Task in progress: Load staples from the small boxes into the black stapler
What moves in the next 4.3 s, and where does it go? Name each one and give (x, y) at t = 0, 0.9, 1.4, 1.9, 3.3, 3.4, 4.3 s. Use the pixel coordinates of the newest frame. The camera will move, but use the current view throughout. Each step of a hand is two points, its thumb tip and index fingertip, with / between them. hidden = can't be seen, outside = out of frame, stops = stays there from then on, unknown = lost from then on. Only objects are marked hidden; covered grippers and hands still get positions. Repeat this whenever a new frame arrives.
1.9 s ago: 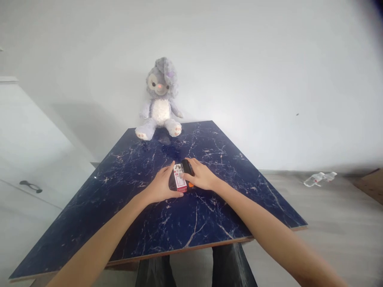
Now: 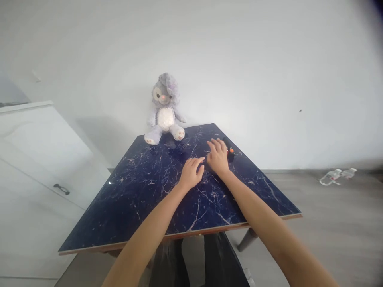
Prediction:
black stapler: (229, 151) (229, 151) (229, 151) (229, 151) (226, 149) (226, 145) (152, 168)
red and white staple box: hidden (221, 153) (221, 153) (221, 153) (220, 151) (221, 148) (143, 176)
red and white staple box: hidden (222, 157) (222, 157) (222, 157) (221, 155) (223, 153) (146, 183)
red and white staple box: hidden (223, 161) (223, 161) (223, 161) (222, 158) (223, 156) (147, 186)
small white box with black picture: hidden (217, 149) (217, 149) (217, 149) (217, 146) (217, 144) (143, 167)
left hand: (203, 168)/(205, 161) (178, 166)/(182, 166) (186, 172)/(186, 175) (186, 176)/(184, 179) (185, 162)/(188, 172) (181, 160)/(186, 171) (142, 176)/(140, 167)
right hand: (212, 155)/(208, 144) (195, 166)/(194, 166) (199, 175)/(195, 172) (196, 180)/(196, 181) (225, 145)/(229, 143) (224, 146)/(228, 149) (148, 169)/(154, 170)

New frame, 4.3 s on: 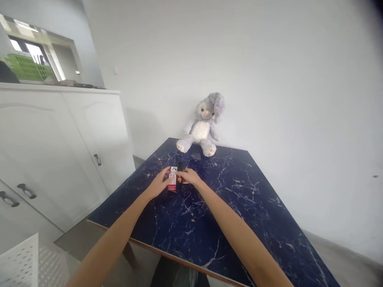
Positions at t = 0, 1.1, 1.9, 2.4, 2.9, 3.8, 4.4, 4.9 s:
red and white staple box: (172, 179) (170, 168) (171, 167) (170, 167) (169, 167) (161, 164) stops
red and white staple box: (172, 187) (169, 172) hidden hidden hidden (171, 167) stops
red and white staple box: (172, 190) hidden hidden hidden hidden (169, 172) stops
left hand: (171, 178)/(170, 168) (169, 174)/(169, 163) (173, 171)/(172, 164) (173, 171)/(172, 164) (169, 169)/(169, 167) (160, 164)/(158, 162) stops

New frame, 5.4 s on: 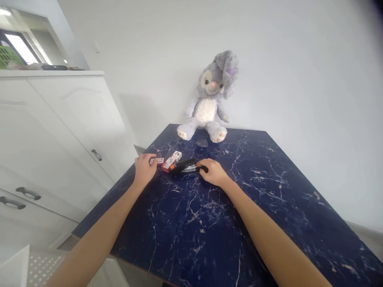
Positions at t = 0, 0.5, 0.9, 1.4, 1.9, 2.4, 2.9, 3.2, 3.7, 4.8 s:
left hand: (156, 159)/(158, 157) (173, 174)/(174, 162) (175, 174)/(176, 160) (178, 176)/(177, 160) (164, 164)/(164, 158) (168, 167)/(166, 163) (164, 159)/(166, 154) (166, 162)/(167, 158) (168, 164)/(169, 160) (169, 164)/(170, 161)
right hand: (203, 169)/(198, 167) (216, 158)/(211, 156) (201, 168)/(199, 161) (194, 173)/(192, 163) (172, 178)/(167, 170) (180, 167)/(179, 163) (182, 162)/(182, 161) (189, 158)/(189, 158) (183, 159)/(185, 161) (184, 160)/(186, 161)

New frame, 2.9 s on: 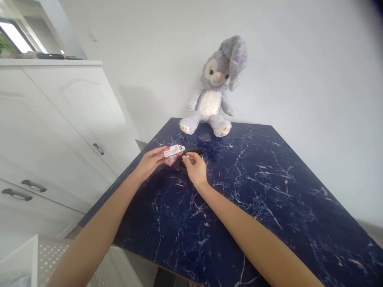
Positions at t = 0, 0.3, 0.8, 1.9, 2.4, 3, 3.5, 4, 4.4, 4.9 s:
black stapler: (195, 153) (195, 153) (195, 153) (195, 153) (195, 153) (195, 153) (193, 156) (188, 155) (183, 156) (183, 157)
red and white staple box: (172, 151) (174, 154) (175, 159) (176, 159) (176, 155) (165, 151) (165, 154) (162, 155) (159, 154) (156, 156)
left hand: (166, 153)/(168, 149) (169, 156)/(169, 152) (170, 158)/(172, 154) (172, 158)/(173, 155) (169, 155)/(172, 151) (168, 154)/(166, 146) (171, 161)/(171, 153) (169, 164)/(168, 154) (163, 162)/(166, 156) (158, 158)/(161, 154)
right hand: (185, 157)/(185, 155) (193, 152)/(192, 152) (187, 154)/(188, 155) (188, 155)/(190, 155) (190, 155)/(187, 152) (187, 160)/(185, 154) (201, 158)/(205, 149) (194, 161)/(199, 146) (192, 164)/(200, 143) (191, 163)/(191, 152)

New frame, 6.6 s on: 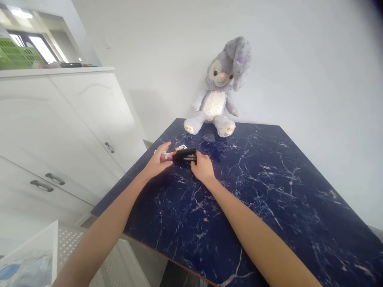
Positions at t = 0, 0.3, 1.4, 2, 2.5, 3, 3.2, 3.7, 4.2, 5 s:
black stapler: (184, 155) (185, 155) (186, 155) (185, 154) (188, 156) (182, 160) (183, 158) (198, 169) (219, 175) (221, 176)
red and white staple box: (160, 152) (160, 152) (160, 152) (165, 152) hidden hidden hidden hidden hidden (206, 168)
red and white staple box: (166, 155) (168, 160) (182, 171) (182, 171) (182, 171) (193, 172) (194, 169) (202, 181) (218, 191) (223, 195)
red and white staple box: hidden hidden (177, 171) (177, 171) (177, 171) (177, 171) (177, 171) (192, 194) (207, 197) (201, 195)
small white box with black picture: (181, 147) (181, 147) (181, 147) (181, 147) hidden hidden hidden (196, 162) (220, 167) (221, 166)
left hand: (170, 161)/(171, 143) (171, 165)/(172, 152) (175, 160)/(178, 151) (167, 153)/(167, 150) (181, 150)/(186, 151) (177, 163)/(182, 156) (178, 164)/(181, 157) (194, 175)/(193, 170) (211, 183)/(214, 174) (204, 173)/(204, 172)
right hand: (195, 161)/(194, 154) (194, 161)/(194, 155) (198, 159)/(195, 151) (197, 160)/(195, 152) (199, 159)/(199, 151) (196, 176)/(190, 172) (202, 172)/(194, 169) (216, 180)/(208, 179) (230, 200)/(223, 183) (233, 185)/(231, 181)

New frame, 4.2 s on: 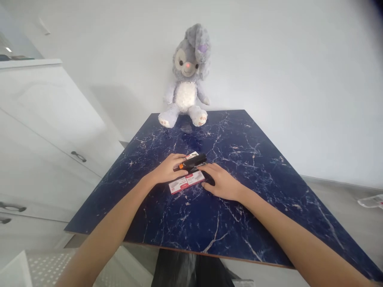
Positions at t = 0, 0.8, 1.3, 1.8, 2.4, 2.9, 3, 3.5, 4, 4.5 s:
black stapler: (192, 163) (195, 163) (194, 164) (199, 159) stops
red and white staple box: (195, 178) (199, 180) (199, 180) (199, 173) (200, 170) (197, 166) (196, 166) (188, 159) (189, 164) (190, 168)
left hand: (187, 172)/(190, 163) (180, 164)/(181, 163) (180, 161)/(181, 159) (187, 169)/(192, 163) (190, 167)/(195, 166) (187, 162)/(190, 162) (187, 161)/(189, 162) (181, 155)/(183, 156) (188, 166)/(189, 158) (191, 171)/(190, 163)
right hand: (205, 183)/(197, 169) (207, 169)/(205, 166) (218, 171)/(217, 168) (205, 179)/(202, 168) (205, 177)/(203, 164) (206, 173)/(205, 159) (206, 173)/(206, 160) (210, 168)/(208, 157) (210, 172)/(203, 164) (208, 174)/(207, 173)

